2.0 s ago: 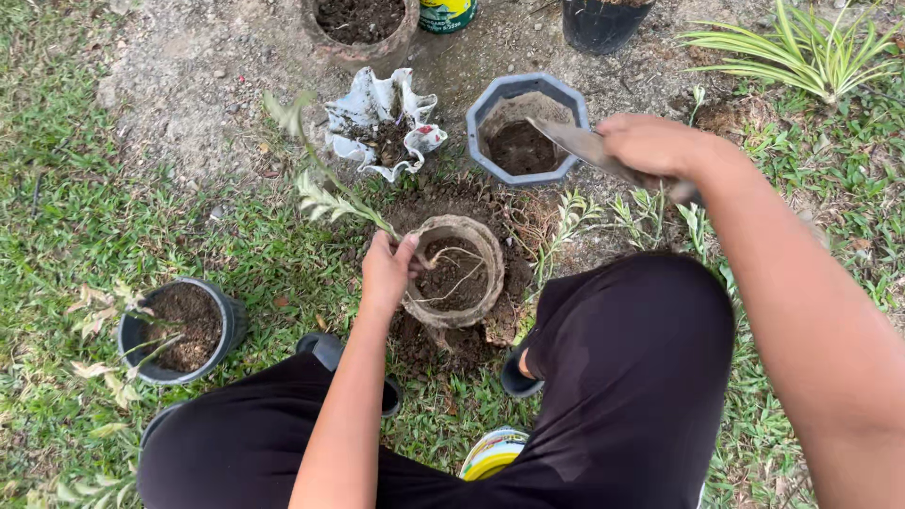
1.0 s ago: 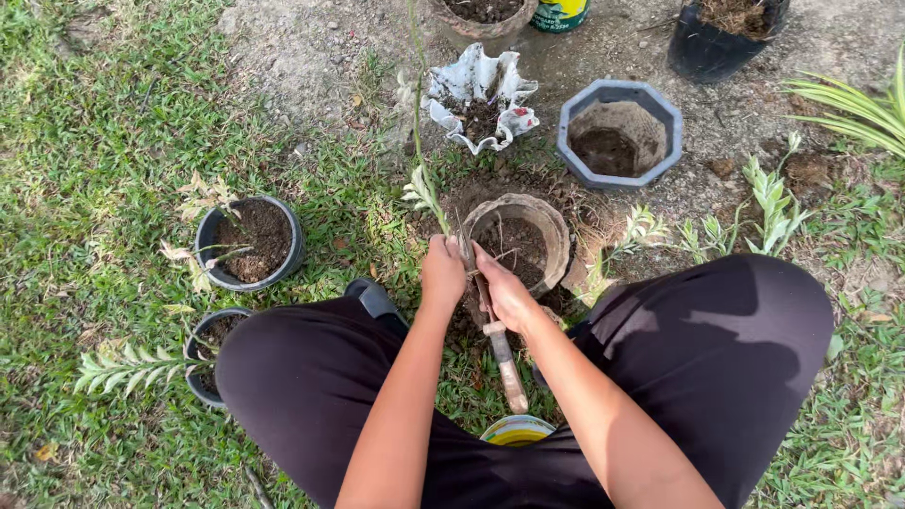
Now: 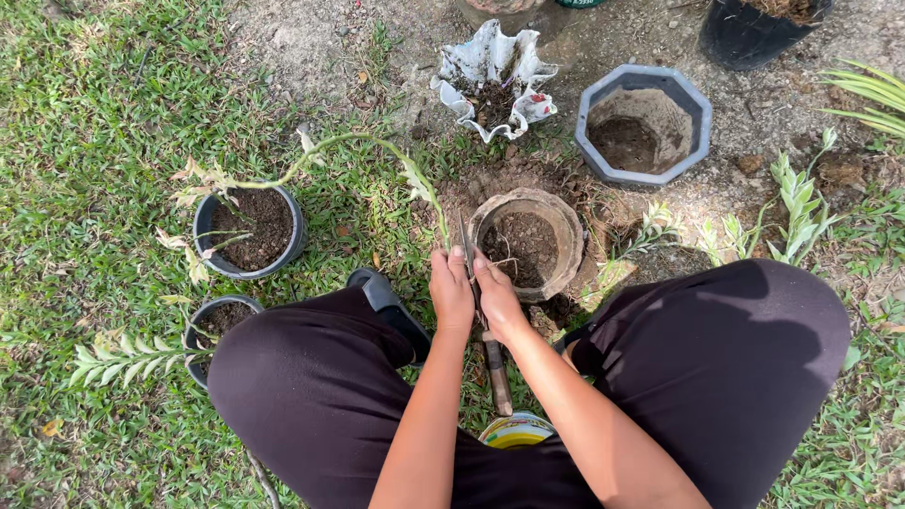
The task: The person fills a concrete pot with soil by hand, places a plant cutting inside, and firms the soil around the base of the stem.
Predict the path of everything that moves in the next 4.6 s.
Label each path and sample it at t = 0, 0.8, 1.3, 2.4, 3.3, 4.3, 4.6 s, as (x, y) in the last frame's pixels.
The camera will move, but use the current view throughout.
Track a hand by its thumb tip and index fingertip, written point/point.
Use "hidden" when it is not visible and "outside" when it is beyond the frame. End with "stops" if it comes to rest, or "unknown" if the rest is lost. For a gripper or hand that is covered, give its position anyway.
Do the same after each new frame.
large knife with wooden handle: (486, 325) (488, 313) (489, 318) (493, 318) (473, 328) (477, 361) (477, 361)
leafy plant cutting with long curved stem: (427, 191) (443, 193) (440, 185) (436, 181) (332, 181) (424, 183) (420, 183)
left hand: (456, 250)/(455, 260) (459, 249)/(462, 258) (454, 241)/(462, 250) (452, 232)/(458, 246) (356, 228)/(372, 224) (432, 240)/(428, 235) (430, 241)/(426, 235)
right hand: (477, 261)/(466, 248) (486, 254)/(482, 240) (484, 255)/(473, 245) (486, 251)/(472, 256) (433, 283)/(435, 313) (456, 324)/(463, 318) (458, 330)/(466, 328)

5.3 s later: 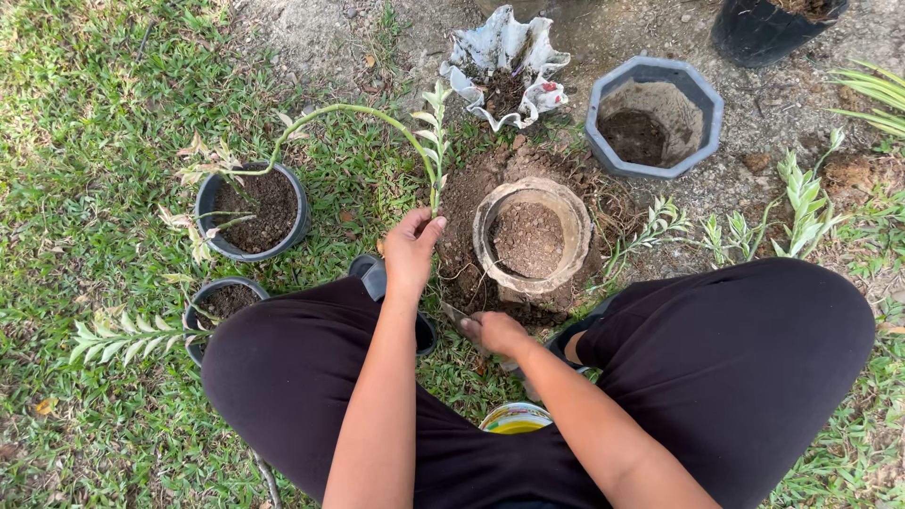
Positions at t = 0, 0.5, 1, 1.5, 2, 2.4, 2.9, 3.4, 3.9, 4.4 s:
large knife with wooden handle: (488, 346) (460, 320) (444, 287) (445, 303) stops
leafy plant cutting with long curved stem: (434, 167) (430, 170) (428, 167) (442, 164) (475, 185) (461, 194) (452, 200) (451, 204) (461, 207) (458, 210)
left hand: (442, 221)/(438, 215) (439, 221)/(436, 216) (438, 221)/(436, 214) (449, 229)/(441, 225) (475, 238)/(462, 232) (480, 215)/(480, 209) (474, 211)/(473, 214) (474, 210)/(474, 211) (478, 220)/(479, 223) (481, 222)/(483, 223)
right hand: (463, 322)/(473, 326) (460, 301)/(461, 299) (438, 290)/(441, 289) (470, 218)/(477, 215) (507, 150)/(501, 146) (509, 173)/(501, 173) (493, 187)/(490, 196) (502, 183)/(497, 187) (504, 193)/(494, 198) (499, 197)/(493, 208)

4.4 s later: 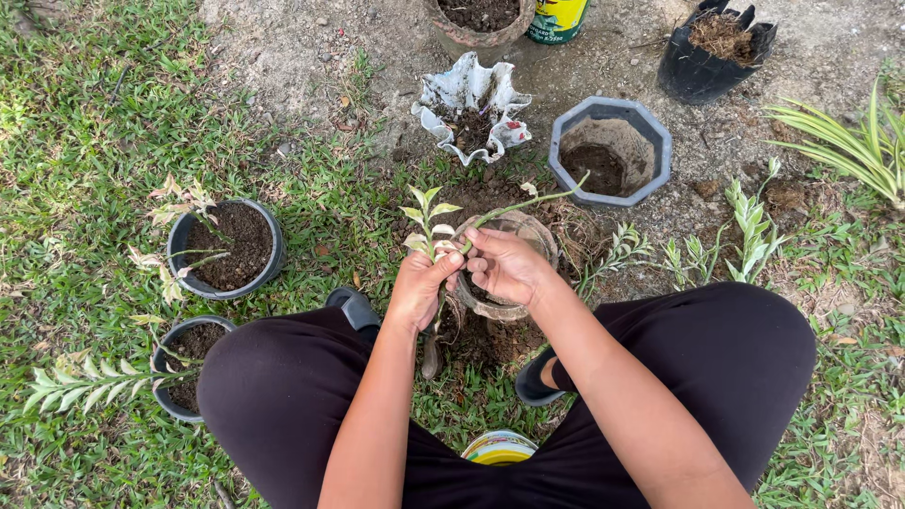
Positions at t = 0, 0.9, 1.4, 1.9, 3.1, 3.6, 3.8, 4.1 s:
large knife with wooden handle: (430, 336) (430, 336) (428, 314) (429, 303) (498, 289) (477, 252) (475, 272) (478, 279)
leafy plant cutting with long curved stem: (436, 243) (398, 247) (342, 258) (365, 245) (430, 240) (444, 245) (447, 245) (433, 246)
left hand: (458, 254)/(459, 255) (417, 248)/(415, 244) (362, 253)/(362, 252) (384, 245)/(385, 247) (443, 249)/(443, 250) (456, 255)/(453, 255) (458, 254)/(450, 256) (449, 252)/(442, 256)
right hand: (473, 230)/(469, 240) (431, 257)/(433, 241) (431, 319)/(436, 317) (419, 315)/(435, 316) (497, 277)/(503, 264) (474, 254)/(485, 236) (472, 264)/(480, 246) (472, 272)/(479, 255)

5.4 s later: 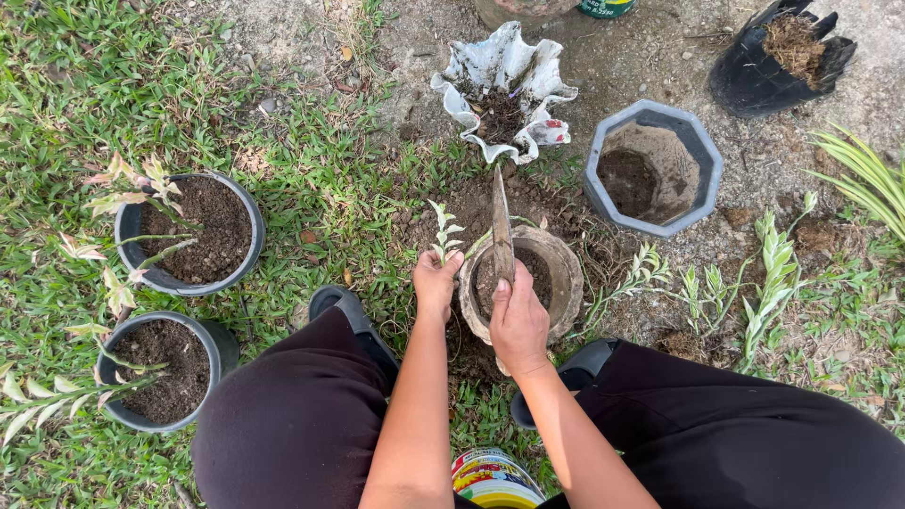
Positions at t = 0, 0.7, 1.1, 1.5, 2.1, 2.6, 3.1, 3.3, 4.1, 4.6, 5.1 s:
large knife with wooden handle: (503, 266) (490, 298) (492, 300) (505, 307) (515, 312) (516, 336) (498, 337) (484, 297) (484, 342) (432, 350) (432, 350)
leafy plant cutting with long curved stem: (444, 243) (439, 246) (439, 250) (434, 241) (458, 248) (484, 273) (403, 252) (328, 260) (407, 259) (341, 260) (463, 250)
left hand: (460, 255)/(449, 255) (455, 255)/(444, 255) (454, 257)/(444, 259) (452, 247)/(451, 244) (475, 270)/(480, 261) (502, 301)/(508, 290) (420, 269)/(421, 254) (350, 257)/(356, 248) (431, 276)/(430, 258) (376, 255)/(367, 238) (487, 232)/(490, 217)
right hand: (503, 284)/(516, 260) (491, 300)/(499, 278) (493, 298)/(501, 283) (506, 297)/(503, 292) (525, 251)/(500, 273) (529, 281)/(506, 301) (506, 292)/(473, 268) (490, 281)/(486, 247) (433, 341)/(434, 305) (461, 336)/(452, 304) (513, 321)/(513, 296)

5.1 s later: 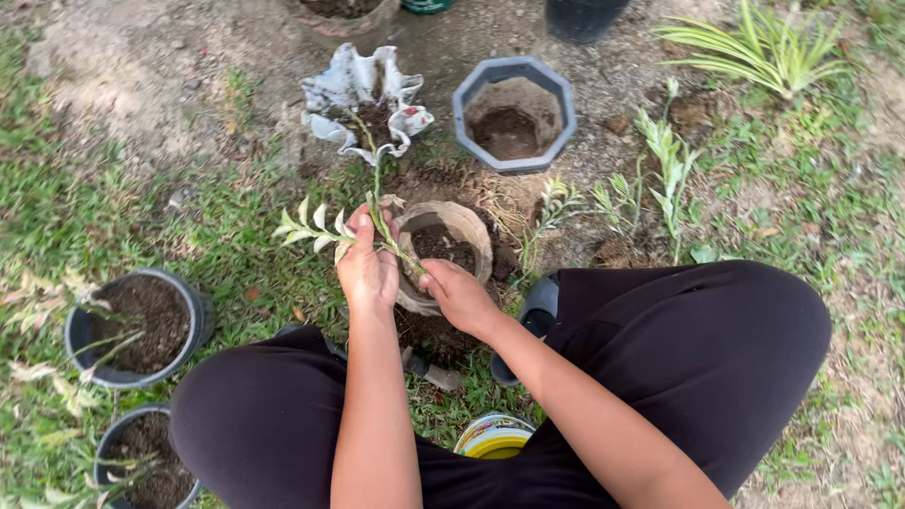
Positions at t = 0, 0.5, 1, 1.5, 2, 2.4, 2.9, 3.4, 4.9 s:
leafy plant cutting with long curved stem: (353, 236) (428, 195) (404, 208) (409, 229) (416, 225) (421, 202) (414, 176) (396, 193) (383, 214)
short variegated leafy cutting: (550, 212) (550, 212) (550, 212) (563, 212) (564, 216) (576, 178) (482, 190) (424, 207) (454, 183)
left hand: (360, 212)/(367, 202) (461, 232)/(467, 226) (443, 228)/(443, 221) (451, 255)/(453, 249) (454, 248)/(456, 244) (462, 233)/(463, 224) (466, 222)/(467, 214) (449, 235)/(451, 226) (452, 242)/(444, 231)
right hand: (426, 279)/(420, 260) (478, 251)/(474, 234) (540, 247)/(540, 244) (532, 240)/(554, 247) (549, 249)/(561, 254) (552, 229)/(555, 227) (503, 233)/(492, 230) (482, 244)/(468, 245) (461, 249)/(463, 238)

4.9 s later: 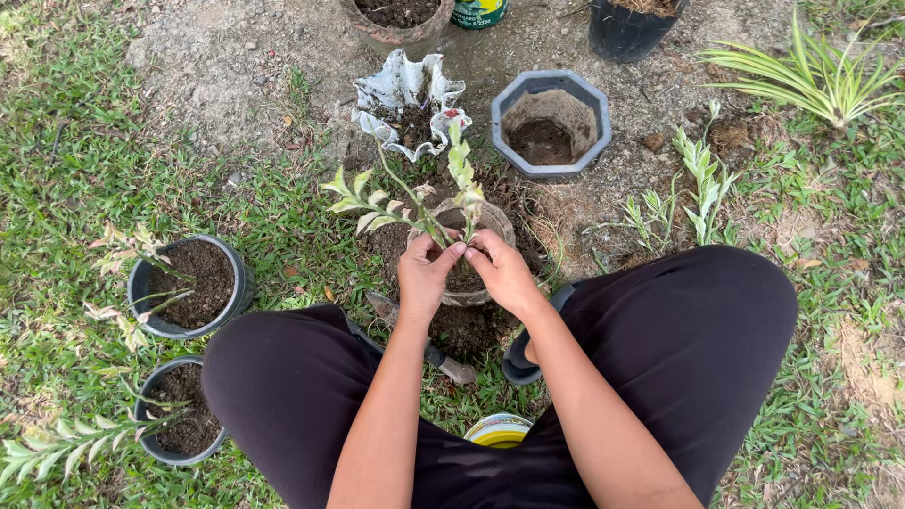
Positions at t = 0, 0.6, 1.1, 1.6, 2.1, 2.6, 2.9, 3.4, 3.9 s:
leafy plant cutting with long curved stem: (400, 216) (396, 207) (396, 221) (414, 247) (423, 260) (425, 254) (408, 259) (434, 256) (418, 261)
short variegated leafy cutting: (465, 191) (480, 200) (480, 242) (491, 241) (475, 257) (474, 258) (481, 259) (474, 273) (467, 253)
left hand: (461, 245)/(455, 235) (452, 247)/(443, 230) (452, 250)/(447, 243) (457, 265)/(451, 261) (459, 271)/(454, 270) (456, 273)/(445, 272) (451, 270)/(442, 266) (464, 282)/(461, 271) (459, 262)/(443, 260)
right hand: (469, 252)/(472, 242) (472, 258)/(476, 250) (465, 252)/(462, 240) (471, 258)/(480, 249) (468, 266)/(471, 256) (468, 263)/(472, 258) (469, 265)/(473, 257) (466, 273)/(461, 267) (476, 259)/(467, 247)

